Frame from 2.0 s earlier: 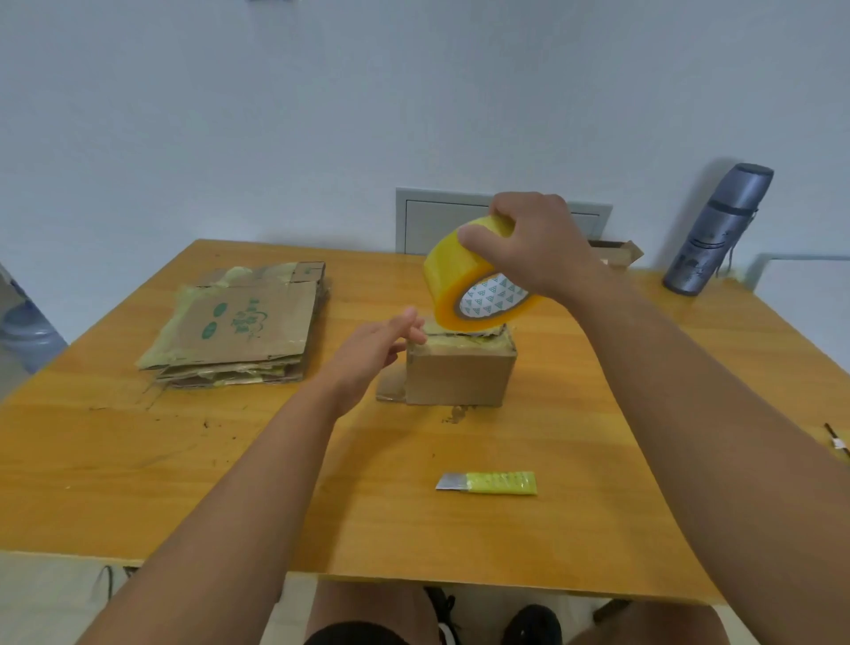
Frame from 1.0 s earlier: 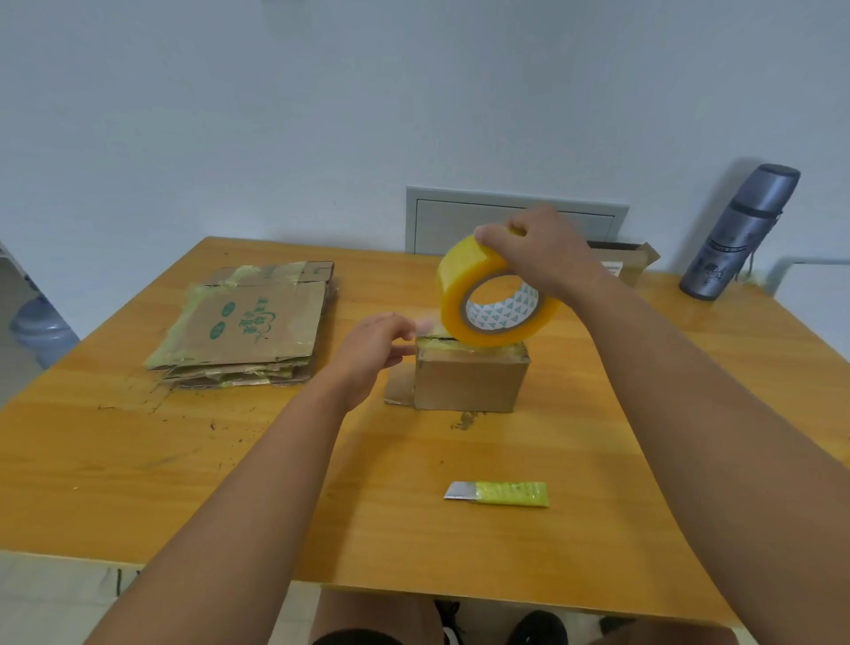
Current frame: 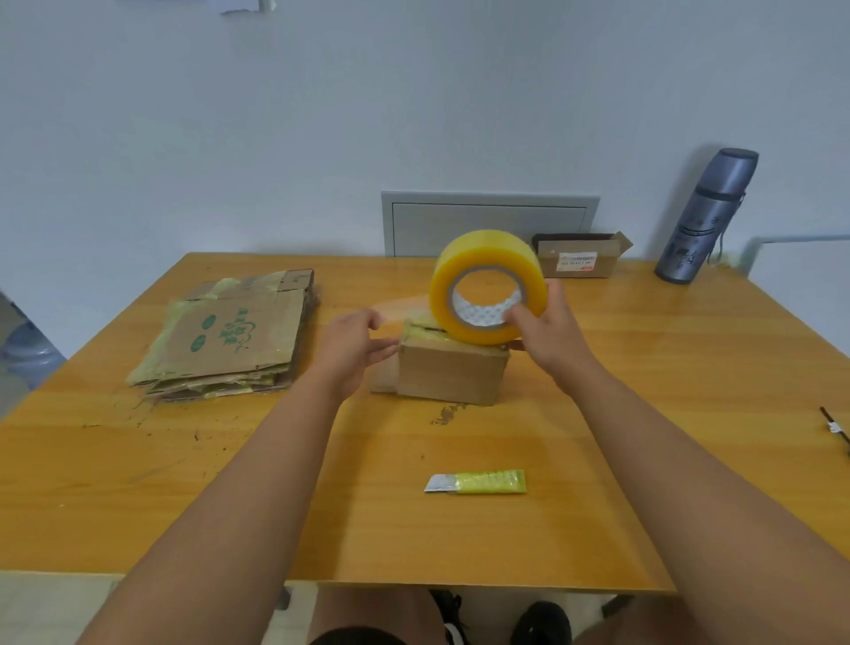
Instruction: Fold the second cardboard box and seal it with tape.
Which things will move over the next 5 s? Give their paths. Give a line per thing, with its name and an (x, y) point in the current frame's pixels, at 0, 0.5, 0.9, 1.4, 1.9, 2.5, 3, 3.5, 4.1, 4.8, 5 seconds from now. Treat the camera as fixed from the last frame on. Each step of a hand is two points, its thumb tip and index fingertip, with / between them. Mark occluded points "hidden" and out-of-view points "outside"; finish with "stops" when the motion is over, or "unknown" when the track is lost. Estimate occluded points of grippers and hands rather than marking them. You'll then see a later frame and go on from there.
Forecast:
yellow packing tape roll: (487, 289) (494, 292) (497, 294) (493, 295) (480, 292) (523, 299) (513, 296) (548, 320) (527, 336) (545, 372) (537, 370)
small taped cardboard box: (452, 364) (452, 364) (452, 364) (448, 364) (448, 362) (450, 360) (452, 359) (450, 355) (420, 336) stops
left hand: (374, 322)/(379, 326) (372, 322)/(375, 339) (391, 331)/(400, 347) (390, 329)/(411, 327) (444, 344)/(405, 300) (444, 342)/(420, 302) (458, 346)/(433, 312) (450, 343)/(449, 321) (465, 352)/(451, 318) (464, 346)/(465, 319) (475, 329)/(465, 324)
right hand: (505, 308)/(519, 294) (510, 309)/(519, 289) (513, 319)/(518, 296) (500, 318)/(520, 292) (489, 315)/(514, 304) (538, 312)/(555, 297) (512, 324)/(519, 313) (554, 342)/(562, 325) (535, 360)/(550, 359) (555, 383)/(584, 345) (547, 375)/(573, 333)

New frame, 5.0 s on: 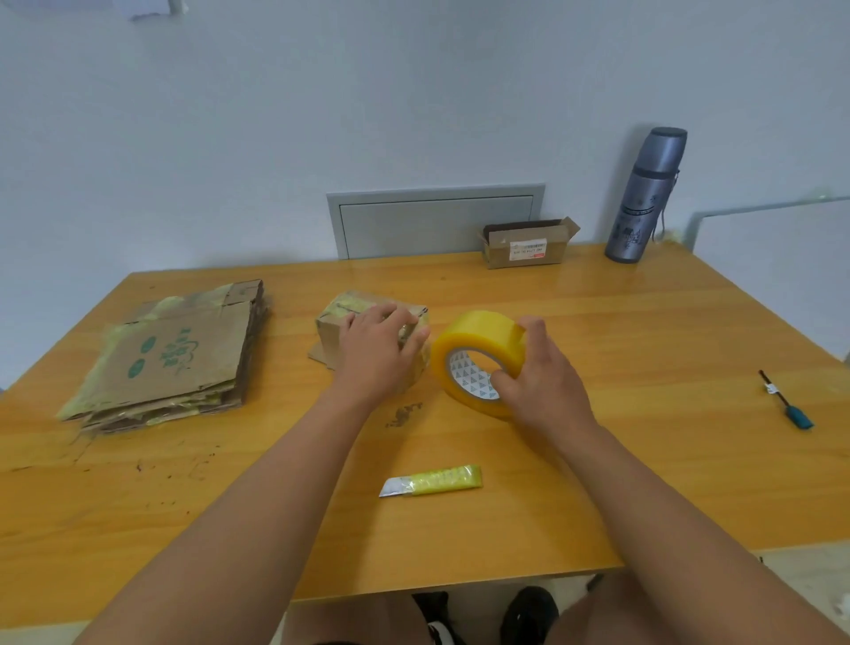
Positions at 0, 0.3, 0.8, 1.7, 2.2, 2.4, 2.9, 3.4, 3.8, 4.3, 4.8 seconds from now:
yellow packing tape roll: (482, 363) (484, 361) (494, 363) (533, 387) (528, 382) stops
small taped cardboard box: (371, 338) (371, 337) (354, 331) (345, 330) (344, 329) (346, 330) (344, 329) (343, 324) stops
yellow utility knife: (432, 481) (432, 481) (432, 481) (432, 481) (423, 484) (428, 481) (431, 319) (409, 239) (433, 266) (436, 274) (421, 286)
left hand: (422, 327)/(414, 323) (424, 328)/(413, 323) (400, 317)/(388, 305) (390, 316)/(378, 303) (393, 317)/(379, 302) (393, 316)/(379, 303) (390, 312)/(377, 303) (387, 314)/(380, 305) (389, 319)/(381, 305) (384, 320)/(381, 301) (399, 325)/(379, 301)
right hand: (495, 366)/(517, 322) (496, 363)/(514, 313) (501, 380)/(534, 318) (512, 380)/(504, 332) (430, 472)/(430, 447) (431, 481)/(443, 471) (444, 322)/(419, 316) (400, 246)/(404, 259) (429, 259)/(425, 277) (430, 263)/(421, 284) (407, 276)/(407, 296)

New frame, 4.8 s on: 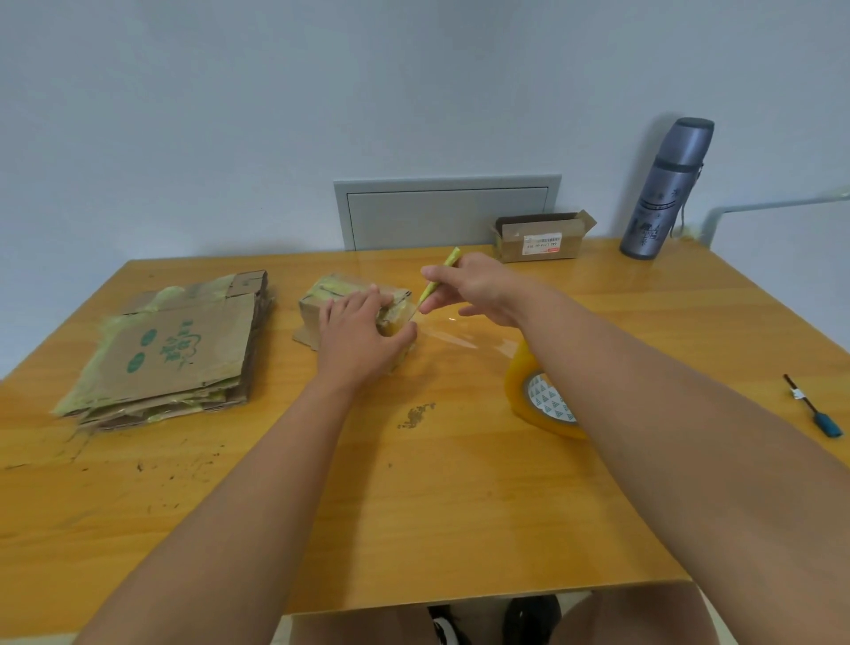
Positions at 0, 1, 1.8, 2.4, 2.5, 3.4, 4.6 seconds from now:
yellow utility knife: (437, 281) (450, 289) (452, 293) (435, 336) (431, 339) (435, 289) (424, 307)
left hand: (412, 321)/(390, 295) (400, 306)/(390, 295) (405, 301)/(392, 293) (389, 312)/(382, 294) (388, 312)/(382, 294) (377, 325)/(381, 303) (373, 348)/(368, 323)
right hand: (423, 270)/(422, 291) (438, 324)/(437, 294) (445, 316)/(443, 293) (433, 366)/(429, 336) (427, 372)/(426, 335) (395, 322)/(420, 296) (379, 341)/(403, 318)

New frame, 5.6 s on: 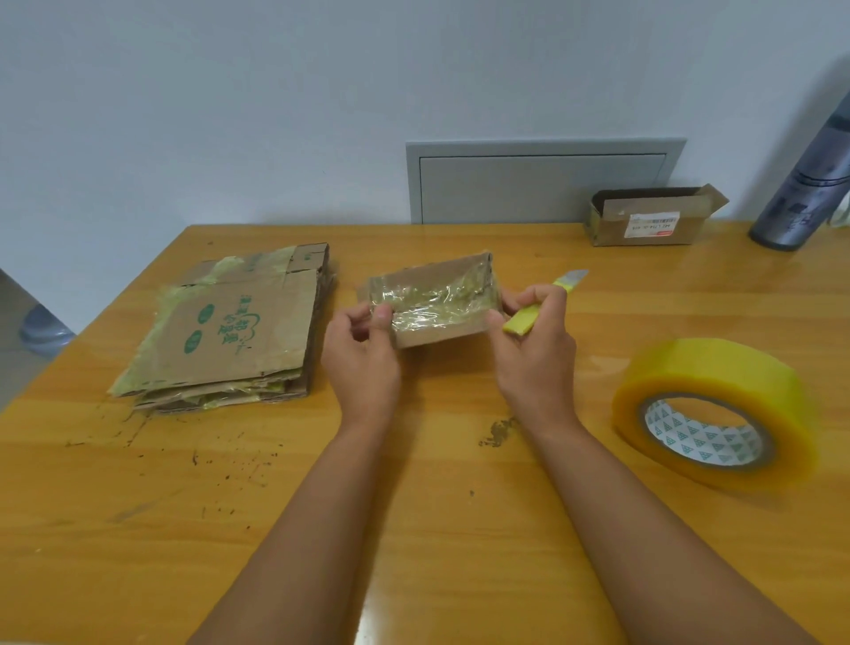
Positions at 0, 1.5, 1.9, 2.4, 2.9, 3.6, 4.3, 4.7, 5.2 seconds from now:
yellow packing tape roll: (715, 414) (715, 414) (728, 434) (739, 435) (720, 401) (843, 413) (689, 375) (742, 399) (681, 404)
small taped cardboard box: (432, 301) (443, 322) (456, 335) (460, 348) stops
yellow utility knife: (542, 305) (516, 319) (764, 289) (756, 307) (724, 256) (809, 200) (736, 213) (762, 233) (690, 268)
left hand: (382, 306)/(375, 308) (477, 370)/(450, 332) (428, 351)/(460, 321) (451, 365)/(456, 362) (447, 359)/(450, 349) (564, 384)/(616, 435) (507, 377)/(520, 391) (421, 372)/(447, 365) (408, 365)/(426, 367)
right hand: (492, 314)/(516, 303) (483, 346)/(493, 325) (676, 333)/(718, 292) (627, 367)/(715, 279) (606, 324)/(685, 239) (659, 291)/(747, 203) (618, 247)/(677, 214) (621, 319)/(694, 247) (575, 354)/(633, 292)

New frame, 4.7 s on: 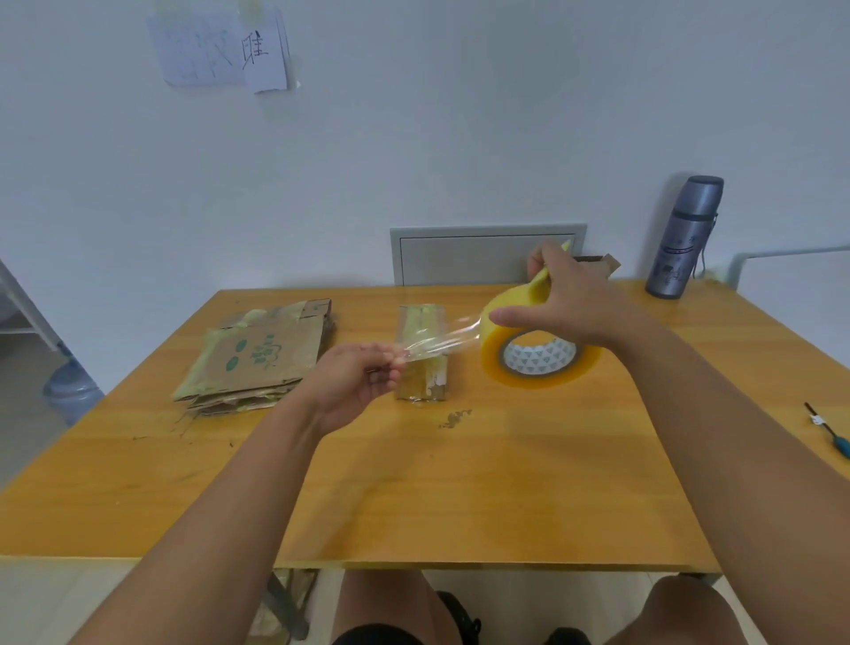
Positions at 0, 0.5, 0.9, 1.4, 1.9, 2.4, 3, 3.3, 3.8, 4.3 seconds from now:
yellow packing tape roll: (538, 340) (531, 359) (518, 351) (509, 352) (509, 354) (505, 358) (514, 362) (509, 358) (586, 393) (611, 397)
small taped cardboard box: (422, 351) (422, 351) (422, 351) (422, 351) (422, 351) (424, 339) (435, 331) (434, 334) (442, 334) (442, 332)
yellow utility knife: (549, 267) (535, 290) (531, 291) (517, 297) (514, 299) (514, 306) (526, 306) (553, 323) (579, 332) (597, 301)
left hand: (393, 360)/(409, 356) (385, 360)/(397, 362) (385, 347)/(383, 347) (383, 341)/(384, 350) (389, 347)/(384, 355) (388, 335)/(392, 345) (449, 359)/(439, 321) (442, 371)/(437, 331) (433, 356)/(430, 334) (443, 351)/(432, 341)
right hand: (489, 311)/(528, 277) (479, 341)/(513, 307) (475, 336)/(509, 305) (468, 337)/(500, 314) (472, 340)/(498, 318) (467, 339)/(495, 319) (472, 346)/(506, 315) (502, 370)/(527, 333) (558, 393)/(554, 342) (558, 368)/(572, 305)

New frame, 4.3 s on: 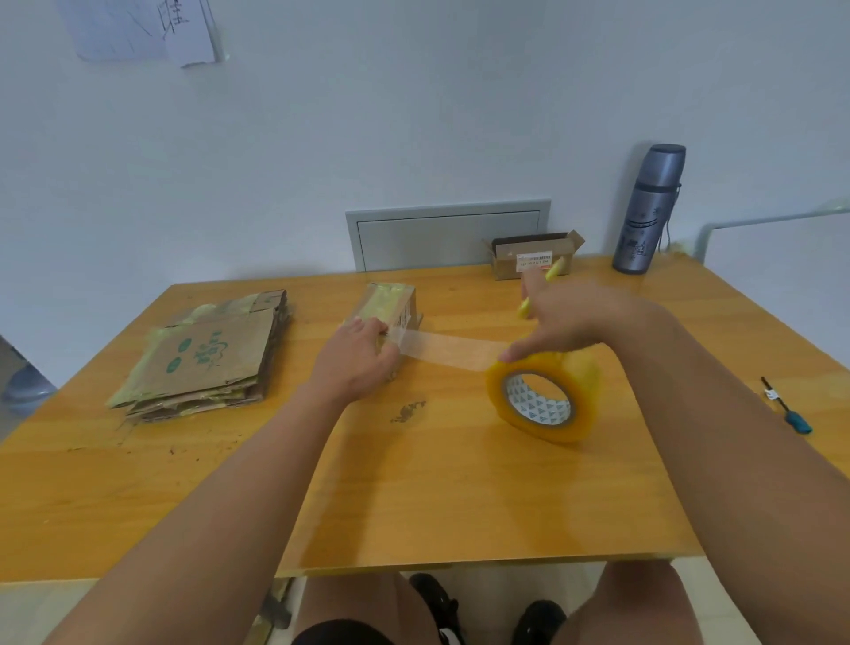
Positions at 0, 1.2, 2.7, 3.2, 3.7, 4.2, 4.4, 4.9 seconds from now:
yellow packing tape roll: (543, 392) (511, 375) stops
small taped cardboard box: (385, 324) (386, 317) (386, 317) (387, 316) (371, 318) (365, 323) stops
yellow utility knife: (542, 286) (440, 297) (440, 305) (427, 339) (424, 400) stops
left hand: (391, 343)/(383, 332) (377, 328)/(386, 325) (383, 320)/(387, 333) (395, 322)/(386, 326) (364, 321)/(385, 321) (364, 339)/(345, 317) (362, 344)/(347, 319) (346, 334)/(348, 318)
right hand: (504, 358)/(521, 289) (431, 292)/(430, 313) (436, 310)/(431, 316) (410, 358)/(421, 350) (412, 338)/(421, 346) (402, 335)/(392, 328) (402, 332)/(387, 331) (384, 345)/(366, 333)

